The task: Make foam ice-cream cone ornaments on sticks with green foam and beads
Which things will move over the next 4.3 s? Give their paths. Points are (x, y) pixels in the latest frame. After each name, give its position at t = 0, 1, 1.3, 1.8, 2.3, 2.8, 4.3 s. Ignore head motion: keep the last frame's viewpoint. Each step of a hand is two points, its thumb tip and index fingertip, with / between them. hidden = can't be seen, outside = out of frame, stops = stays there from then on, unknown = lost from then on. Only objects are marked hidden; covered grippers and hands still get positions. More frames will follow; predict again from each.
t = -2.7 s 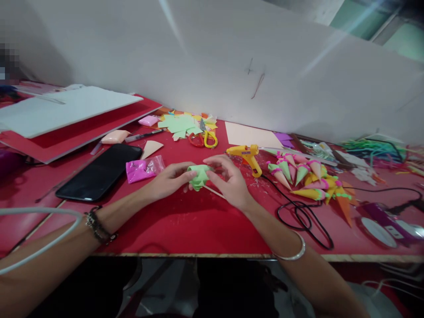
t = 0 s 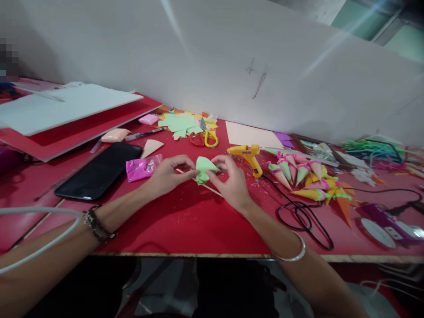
stack of light green foam pieces: (205, 170) (201, 170) (202, 170) (201, 169) (197, 163) (195, 162) (193, 177)
left hand: (198, 172)/(194, 173) (200, 174)/(192, 175) (200, 174)/(191, 175) (200, 174)/(192, 174) (196, 167)/(188, 167) (192, 164)/(191, 162) (188, 175)/(201, 158)
right hand: (209, 172)/(213, 163) (208, 174)/(207, 160) (208, 174)/(208, 159) (213, 169)/(210, 160) (214, 168)/(211, 159) (213, 167)/(212, 173) (206, 177)/(203, 168)

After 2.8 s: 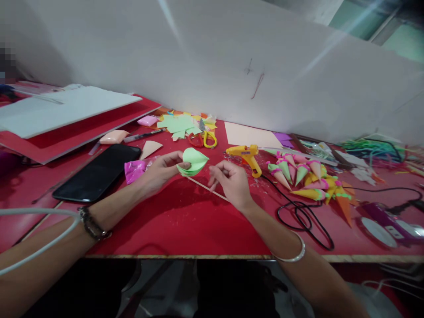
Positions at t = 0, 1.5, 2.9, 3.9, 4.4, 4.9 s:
stack of light green foam pieces: (194, 163) (192, 178) (194, 172) (191, 167) stops
left hand: (191, 165)/(189, 163) (187, 176)/(199, 158) (198, 177)/(200, 171) (194, 172)/(197, 172) stops
right hand: (212, 168)/(211, 174) (205, 178)/(201, 169) (205, 182)/(199, 168) (212, 170)/(207, 167) (212, 170)/(204, 167) (214, 167)/(206, 168)

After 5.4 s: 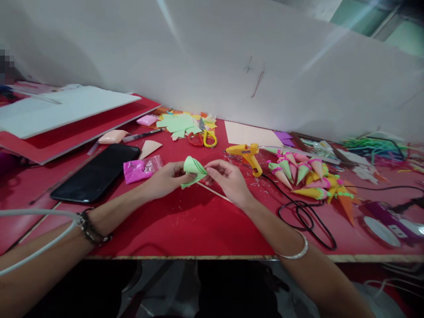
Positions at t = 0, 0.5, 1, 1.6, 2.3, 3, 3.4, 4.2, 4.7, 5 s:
stack of light green foam pieces: (193, 170) (193, 172) (194, 172) (200, 172) (206, 167) (197, 190) (198, 184) (198, 191) (192, 187) (191, 188)
left hand: (198, 175)/(200, 176) (197, 179)/(202, 173) (198, 179)/(202, 174) (198, 187)/(200, 187) (192, 164)/(187, 176) (200, 188)/(205, 187) (199, 181)/(201, 185) (199, 186)/(191, 198) (197, 180)/(188, 195) (197, 182)/(185, 194)
right hand: (208, 169)/(206, 170) (208, 172)/(207, 170) (201, 180)/(200, 171) (211, 169)/(207, 166) (214, 166)/(211, 162) (206, 181)/(199, 187) (205, 176)/(197, 168) (205, 176)/(203, 180) (204, 175)/(198, 174) (206, 175)/(203, 182)

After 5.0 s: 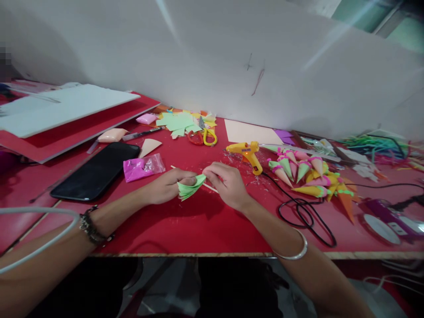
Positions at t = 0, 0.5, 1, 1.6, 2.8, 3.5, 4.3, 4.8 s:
stack of light green foam pieces: (191, 186) (199, 180) (186, 181) (172, 184) (192, 173) (182, 183) (189, 176) (185, 175)
left hand: (197, 180)/(185, 192) (195, 178)/(191, 188) (181, 180)/(179, 191) (179, 176)/(177, 187) (183, 183)/(187, 160) (181, 180)/(189, 181) (185, 183)/(183, 174) (183, 181)/(187, 167)
right hand: (206, 173)/(203, 180) (211, 165)/(208, 174) (198, 174)/(195, 184) (184, 179)/(184, 170) (207, 174)/(203, 162) (194, 185)/(185, 182) (197, 187)/(193, 186) (195, 188)/(191, 188)

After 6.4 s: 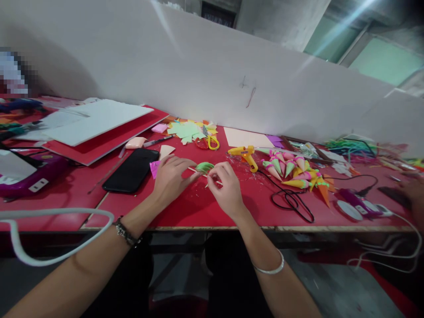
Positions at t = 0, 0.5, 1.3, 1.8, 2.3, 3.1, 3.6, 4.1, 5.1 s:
stack of light green foam pieces: (205, 168) (204, 165) (209, 176) (209, 179) (209, 182) (207, 179) (208, 179) (209, 178) (206, 181)
left hand: (199, 173)/(198, 168) (200, 173)/(196, 176) (197, 174)/(201, 173) (197, 175)/(200, 176) (202, 180)/(204, 181) (199, 171)/(204, 164) (205, 176)/(210, 173) (203, 183)/(211, 173) (205, 187)/(209, 176)
right hand: (212, 177)/(208, 177) (209, 176)/(207, 175) (209, 183)/(207, 165) (211, 187)/(205, 171) (205, 190)/(202, 174) (206, 185)/(206, 176) (206, 183)/(206, 175) (209, 183)/(210, 176) (214, 184)/(207, 172)

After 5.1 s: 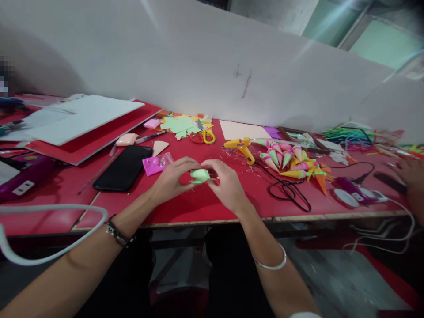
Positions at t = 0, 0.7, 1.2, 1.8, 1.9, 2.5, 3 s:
stack of light green foam pieces: (200, 176) (199, 168) (199, 170) (197, 173) (198, 171) (195, 165) (200, 168)
left hand: (199, 181)/(203, 170) (199, 175)/(198, 156) (195, 169)/(199, 165) (196, 172)/(201, 167) (195, 166)/(201, 165) (196, 170)/(200, 160) (197, 172)/(202, 169)
right hand: (209, 178)/(200, 166) (210, 174)/(204, 165) (207, 173)/(206, 162) (202, 171)/(204, 160) (203, 169)/(204, 161) (199, 173)/(199, 158) (198, 175)/(200, 160)

